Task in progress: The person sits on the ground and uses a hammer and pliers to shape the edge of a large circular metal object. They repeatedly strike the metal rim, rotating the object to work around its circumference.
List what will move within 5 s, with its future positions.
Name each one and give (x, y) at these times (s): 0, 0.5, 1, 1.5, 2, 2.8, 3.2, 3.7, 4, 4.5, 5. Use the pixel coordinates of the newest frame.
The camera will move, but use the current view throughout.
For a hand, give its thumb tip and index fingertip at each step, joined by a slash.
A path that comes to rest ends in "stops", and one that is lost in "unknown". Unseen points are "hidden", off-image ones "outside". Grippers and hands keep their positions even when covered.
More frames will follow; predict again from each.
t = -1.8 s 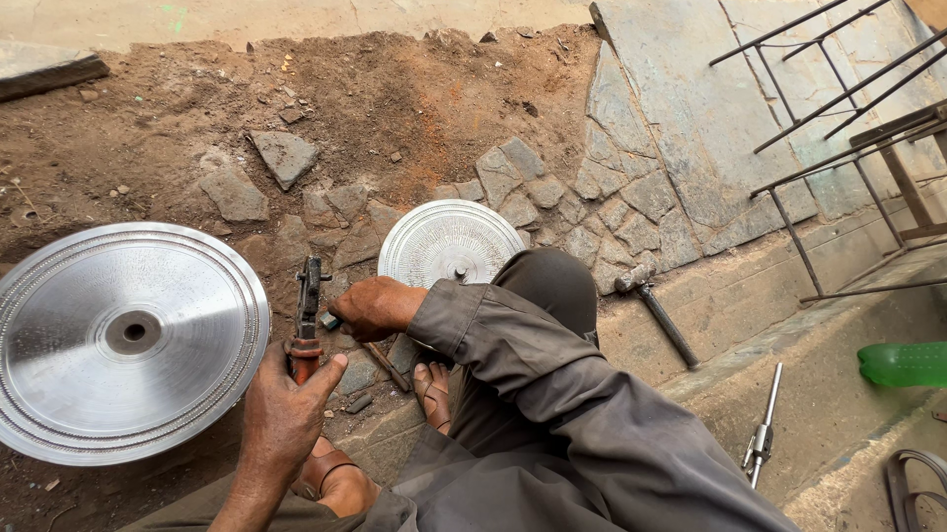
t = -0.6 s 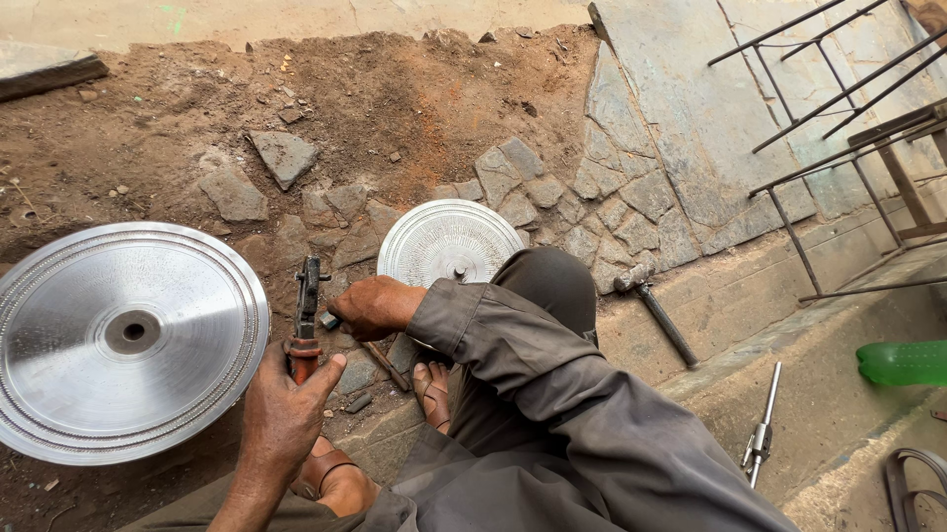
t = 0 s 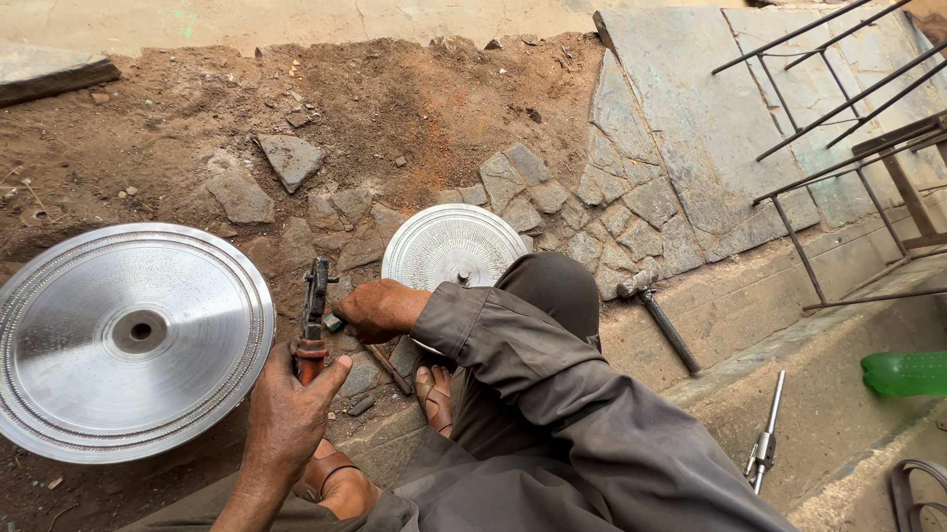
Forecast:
pliers with orange-red handles: (314, 318) (313, 321) (311, 322) (313, 323) (316, 321) (337, 307) (334, 308) (331, 315) (324, 316) (327, 314) (334, 307)
left hand: (346, 360)/(321, 367) (345, 362)/(320, 365) (343, 364)/(317, 368) (343, 368)/(318, 370) (347, 364)/(321, 363) (364, 349)/(336, 348) (362, 347)/(336, 345) (366, 359)/(351, 347) (354, 356)/(329, 355) (360, 358)/(335, 354) (361, 352)/(332, 351)
right hand: (352, 333)/(351, 317) (349, 335)/(345, 316) (344, 333)/(343, 319) (343, 333)/(342, 317) (342, 335)/(347, 319) (358, 319)/(368, 312) (362, 316)/(376, 310) (362, 324)/(368, 314) (355, 321)/(361, 318) (356, 325)/(363, 319) (367, 316)/(376, 311)

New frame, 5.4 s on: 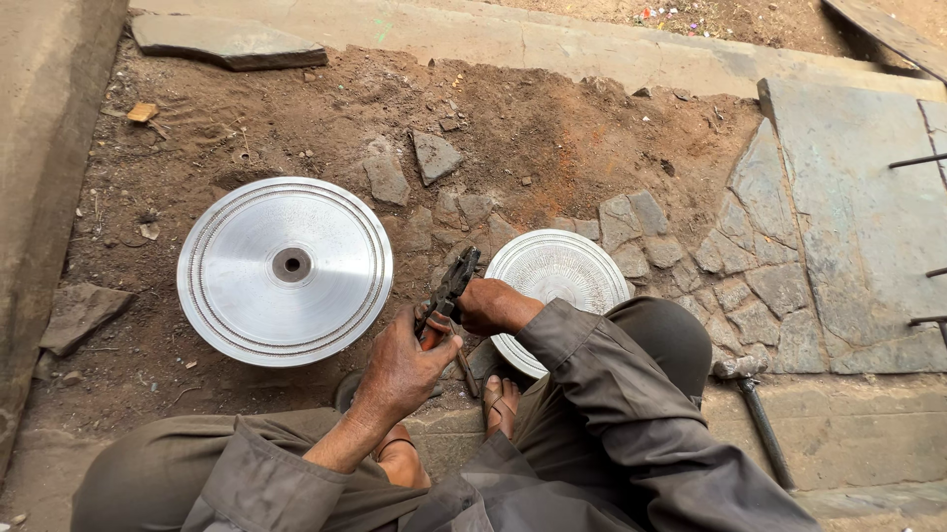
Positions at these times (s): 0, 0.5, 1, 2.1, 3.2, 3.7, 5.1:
pliers with orange-red handles: (444, 297) (444, 297) (446, 298) (480, 330) (102, 196) (236, 214) (323, 243)
left hand: (459, 340)/(436, 325) (457, 341)/(435, 324) (460, 339)/(436, 328) (476, 373)/(443, 350) (138, 249)/(55, 226) (258, 251)/(212, 227) (340, 267)/(298, 264)
right hand: (465, 313)/(463, 310) (464, 315)/(466, 312) (460, 314)/(456, 305) (449, 313)/(451, 303) (443, 328)/(447, 323) (451, 331)/(453, 324) (430, 334)/(445, 328)

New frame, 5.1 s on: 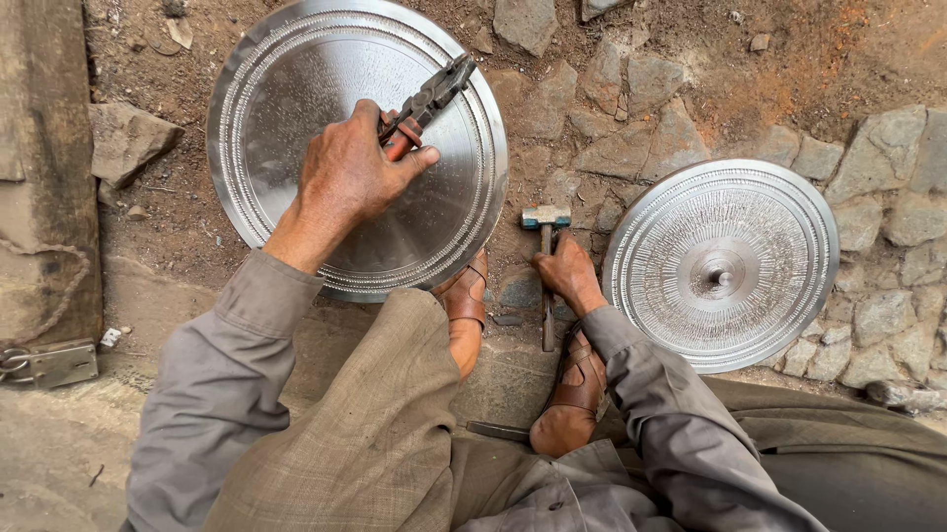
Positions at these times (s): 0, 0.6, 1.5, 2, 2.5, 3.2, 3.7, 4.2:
pliers with orange-red handles: (417, 112) (425, 110) (426, 112) (437, 114) (454, 105) (443, 107) (434, 111) (442, 115)
small hammer with teal head and wooden handle: (546, 259) (548, 260) (548, 261) (595, 135) (605, 2) (620, 167) (604, 174) (596, 175)
left hand: (436, 157)/(381, 136) (441, 157)/(388, 126) (442, 155)/(387, 122) (467, 156)/(394, 132) (478, 148)/(409, 123) (472, 149)/(402, 115) (465, 153)/(394, 123) (470, 154)/(398, 134)
right hand: (530, 248)/(550, 241) (529, 237)/(531, 238) (531, 240)/(529, 239) (592, 170)/(614, 109) (626, 63)/outside (622, 214)/(637, 156) (607, 224)/(617, 171) (599, 227)/(611, 174)

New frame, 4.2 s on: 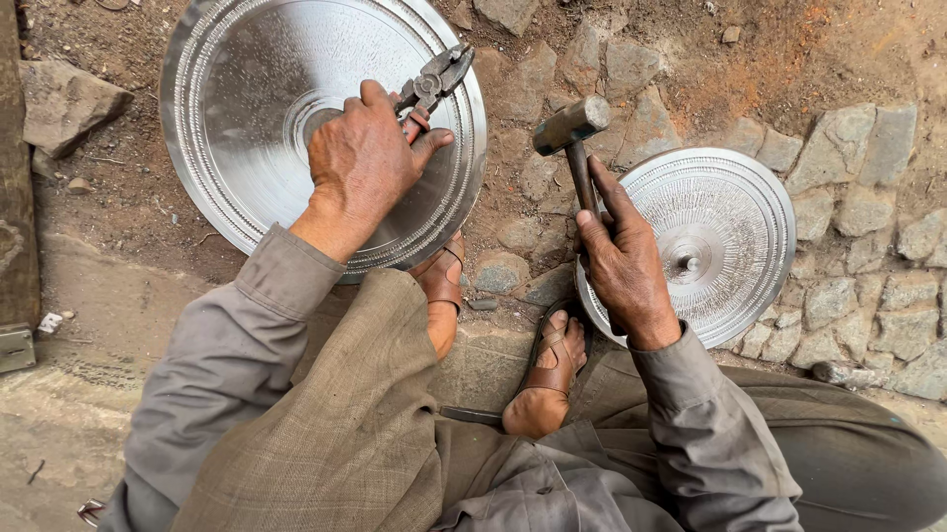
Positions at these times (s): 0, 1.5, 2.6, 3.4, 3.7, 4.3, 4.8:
pliers with orange-red handles: (422, 98) (414, 97) (435, 99) (445, 159) (467, 190) stops
small hammer with teal head and wooden handle: (579, 166) (578, 156) (525, 100) (522, 226) stops
left hand: (450, 140)/(374, 116) (444, 139)/(369, 118) (461, 127)/(390, 116) (464, 200)/(400, 173) (481, 235)/(428, 206) (482, 230)/(442, 203) (476, 237)/(432, 193)
right hand: (580, 219)/(593, 165) (583, 208)/(592, 159) (554, 142)/(540, 94) (506, 226)/(518, 206) (527, 177)/(515, 165) (526, 176)/(520, 177) (519, 177)/(515, 178)

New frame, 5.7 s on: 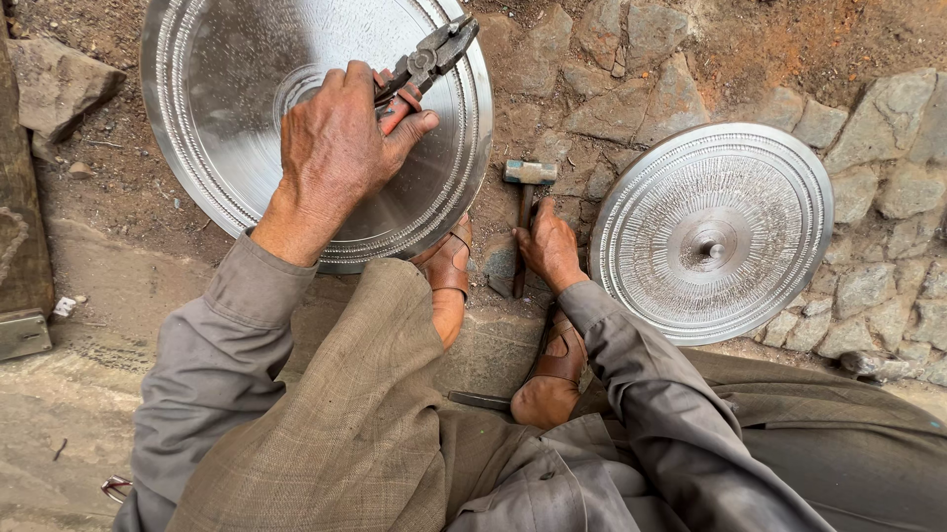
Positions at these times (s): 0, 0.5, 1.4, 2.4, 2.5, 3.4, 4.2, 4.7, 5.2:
pliers with orange-red handles: (413, 74) (413, 76) (435, 73) (418, 74) (418, 72) (435, 79) (425, 78) (421, 78) (433, 86)
small hammer with teal head and wooden handle: (527, 211) (528, 209) outside (562, 144) (567, 143) (846, 240) (589, 137) (598, 133) (803, 91)
left hand: (435, 127)/(371, 93) (434, 126)/(371, 88) (450, 114)/(387, 92) (437, 122)/(373, 90) (437, 122)/(373, 90) (451, 118)/(385, 96) (444, 125)/(376, 87) (437, 126)/(371, 99) (452, 129)/(381, 105)
right hand: (505, 219)/(535, 197) (517, 210)/(523, 198) (693, 54)/outside (574, 198)/(587, 139) (576, 199)/(590, 140) outside (609, 199)/(619, 143) (611, 197)/(625, 141) (785, 144)/outside

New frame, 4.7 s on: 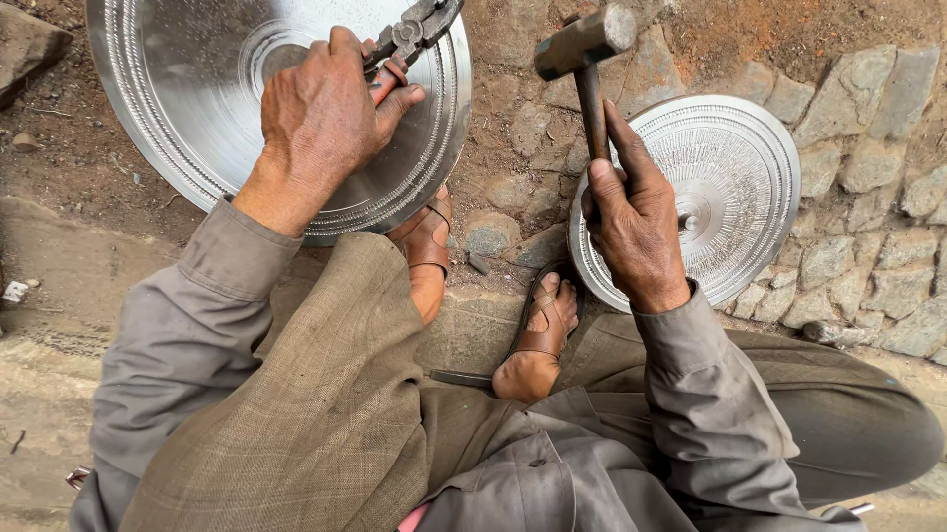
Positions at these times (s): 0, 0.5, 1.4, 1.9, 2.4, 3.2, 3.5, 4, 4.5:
pliers with orange-red handles: (400, 44) (413, 53) (404, 52) (403, 53) (421, 56) (404, 55) (404, 56) (413, 60) (425, 59)
small hammer with teal head and wooden handle: (589, 95) outside (578, 113) (581, 111) (880, 27) (599, 107) (606, 105) (601, 70) (548, 60)
left hand: (418, 97)/(347, 65) (432, 100)/(358, 72) (423, 103)/(352, 62) (420, 104)/(350, 71) (440, 102)/(369, 71) (421, 107)/(350, 77) (418, 110)/(352, 80) (433, 111)/(359, 74) (445, 111)/(375, 77)
right hand: (596, 170)/(610, 113) (787, 93)/outside (591, 188)/(596, 134) (591, 186)/(600, 131) (800, 3)/outside (606, 182)/(613, 129) (611, 179)/(618, 124) (620, 158)/(625, 82) (577, 147)/(579, 94)

